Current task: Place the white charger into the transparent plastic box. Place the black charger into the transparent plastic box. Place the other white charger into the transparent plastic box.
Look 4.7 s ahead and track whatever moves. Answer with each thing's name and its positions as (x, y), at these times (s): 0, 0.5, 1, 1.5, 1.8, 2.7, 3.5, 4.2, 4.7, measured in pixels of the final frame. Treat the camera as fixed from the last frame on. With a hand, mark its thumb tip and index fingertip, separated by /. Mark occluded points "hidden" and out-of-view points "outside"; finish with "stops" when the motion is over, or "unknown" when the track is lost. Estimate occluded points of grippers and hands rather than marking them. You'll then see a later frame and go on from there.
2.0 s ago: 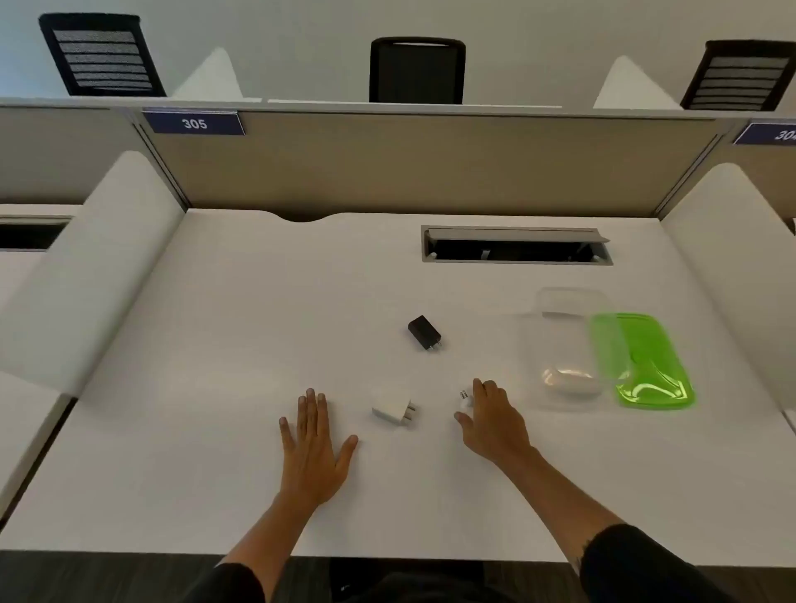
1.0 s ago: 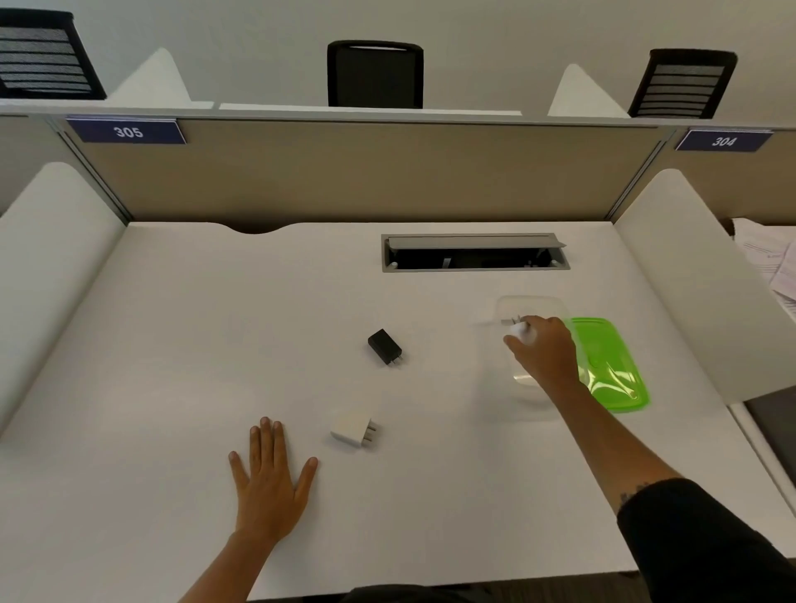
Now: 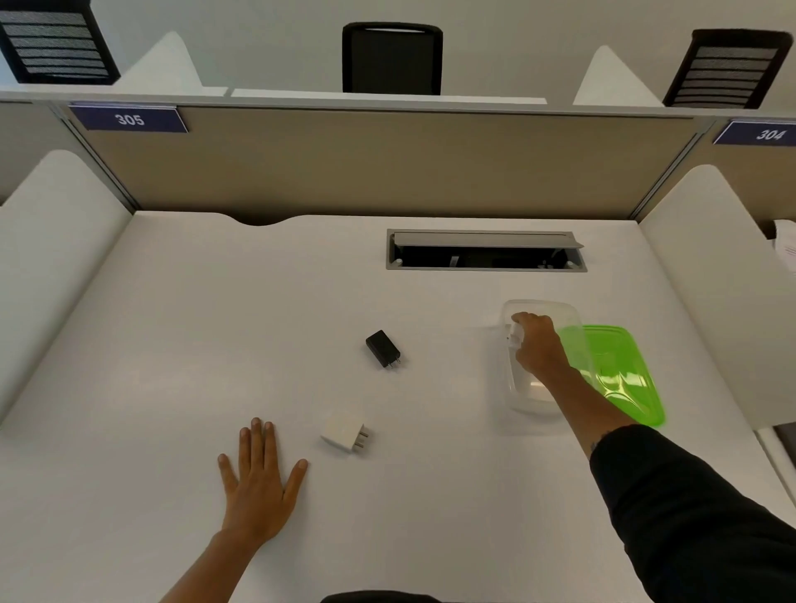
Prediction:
black charger: (383, 348) (383, 348) (383, 348) (378, 343) (384, 338) (534, 352) (535, 364) stops
large white charger: (343, 433) (343, 433) (343, 433) (343, 433) (343, 433) (343, 433) (343, 433) (338, 430) (381, 384)
right hand: (527, 349)/(519, 318) (538, 323)/(536, 309) (400, 341)/(403, 320) (373, 358)/(390, 340) (388, 350)/(398, 336) (541, 368)/(548, 358) (522, 327)/(527, 317) (327, 455)/(349, 408) (372, 399)/(388, 372)

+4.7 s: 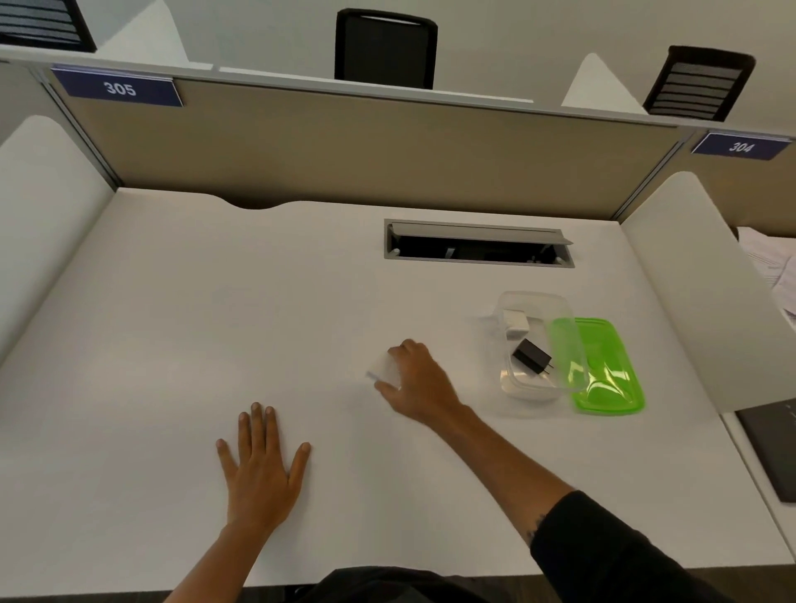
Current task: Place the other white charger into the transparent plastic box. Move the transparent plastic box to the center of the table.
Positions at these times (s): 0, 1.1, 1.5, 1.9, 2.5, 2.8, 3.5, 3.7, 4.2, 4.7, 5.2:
small white charger: (516, 323) (516, 323) (516, 323) (516, 323) (516, 323) (516, 323) (506, 324) (478, 334) (400, 358) (385, 376) (390, 380)
black charger: (531, 356) (531, 356) (531, 356) (531, 356) (531, 356) (531, 356) (529, 351) (508, 351) (435, 359) (418, 367) (416, 370)
large white charger: (384, 369) (520, 363) (517, 366) (518, 365) (524, 370) (524, 370) (519, 376) (505, 381) (452, 385) (441, 388) (442, 389)
transparent plastic box: (540, 344) (540, 344) (540, 344) (540, 344) (540, 344) (542, 344) (534, 341) (509, 343) (437, 355) (420, 365) (422, 374)
left hand: (303, 447)/(265, 413) (302, 446)/(264, 411) (302, 446)/(264, 411) (304, 444)/(265, 410) (456, 346)/(450, 332) (505, 310)/(493, 288) (489, 310)/(484, 295) (463, 328)/(456, 306) (394, 367)/(375, 349) (385, 392)/(359, 377) (389, 395)/(351, 365)
right hand: (378, 383)/(392, 358) (519, 378)/(526, 367) (528, 375)/(527, 368) (520, 377)/(532, 363) (559, 373)/(584, 360) (557, 381)/(582, 389) (569, 384)/(575, 372) (558, 380)/(559, 362) (493, 355)/(491, 339) (475, 348)/(473, 337) (509, 347)/(510, 344)

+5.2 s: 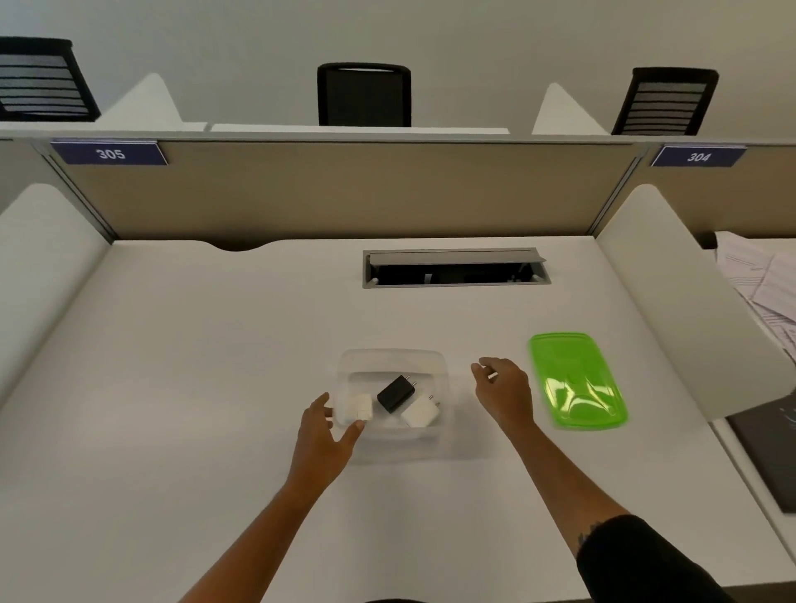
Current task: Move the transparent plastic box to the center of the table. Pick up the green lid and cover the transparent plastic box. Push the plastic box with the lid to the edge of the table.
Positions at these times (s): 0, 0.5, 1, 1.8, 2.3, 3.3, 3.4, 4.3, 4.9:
green plastic lid: (577, 380) (577, 378) (577, 373) (445, 320) (395, 358) (394, 385) stops
left hand: (361, 422)/(325, 395) (368, 427)/(330, 396) (368, 427)/(328, 397) (356, 377)/(335, 346) (330, 378)/(328, 362) (343, 410)/(340, 420) (344, 411)/(339, 420) (338, 373)/(343, 375) (341, 356)/(347, 370)
right hand: (480, 367)/(482, 363) (549, 396)/(553, 387) (560, 392)/(559, 397) (490, 310)/(488, 309) (434, 317)/(437, 314) (435, 355)/(444, 349) (436, 354)/(445, 349) (440, 359)/(444, 356) (444, 359)/(440, 358)

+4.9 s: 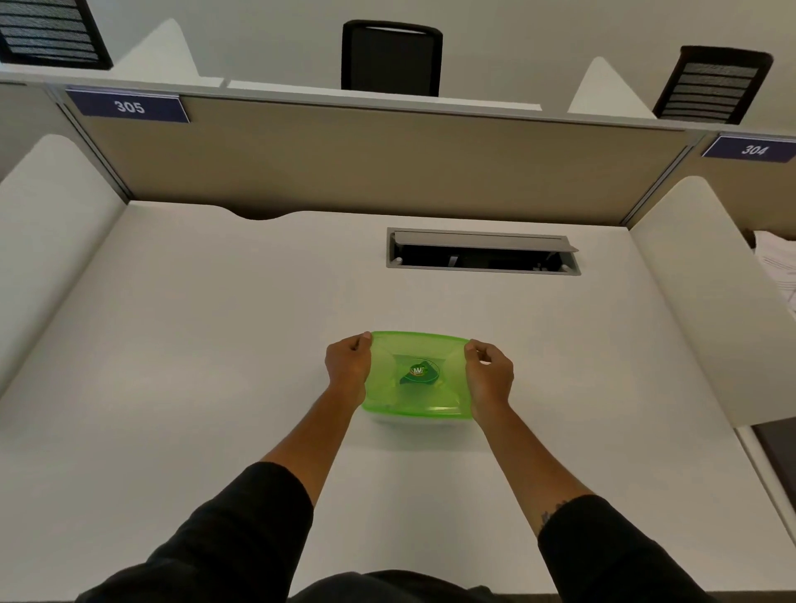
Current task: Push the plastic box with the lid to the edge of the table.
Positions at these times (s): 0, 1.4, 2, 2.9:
transparent plastic box: (418, 385) (418, 385) (417, 385) (402, 316)
green plastic lid: (418, 374) (418, 374) (417, 374) (403, 307)
left hand: (367, 337)/(374, 352) (369, 396)/(358, 397) (365, 400)/(360, 399) (355, 327)/(347, 318)
right hand: (473, 348)/(468, 346) (466, 402)/(473, 406) (465, 402)/(472, 406) (446, 333)/(451, 332)

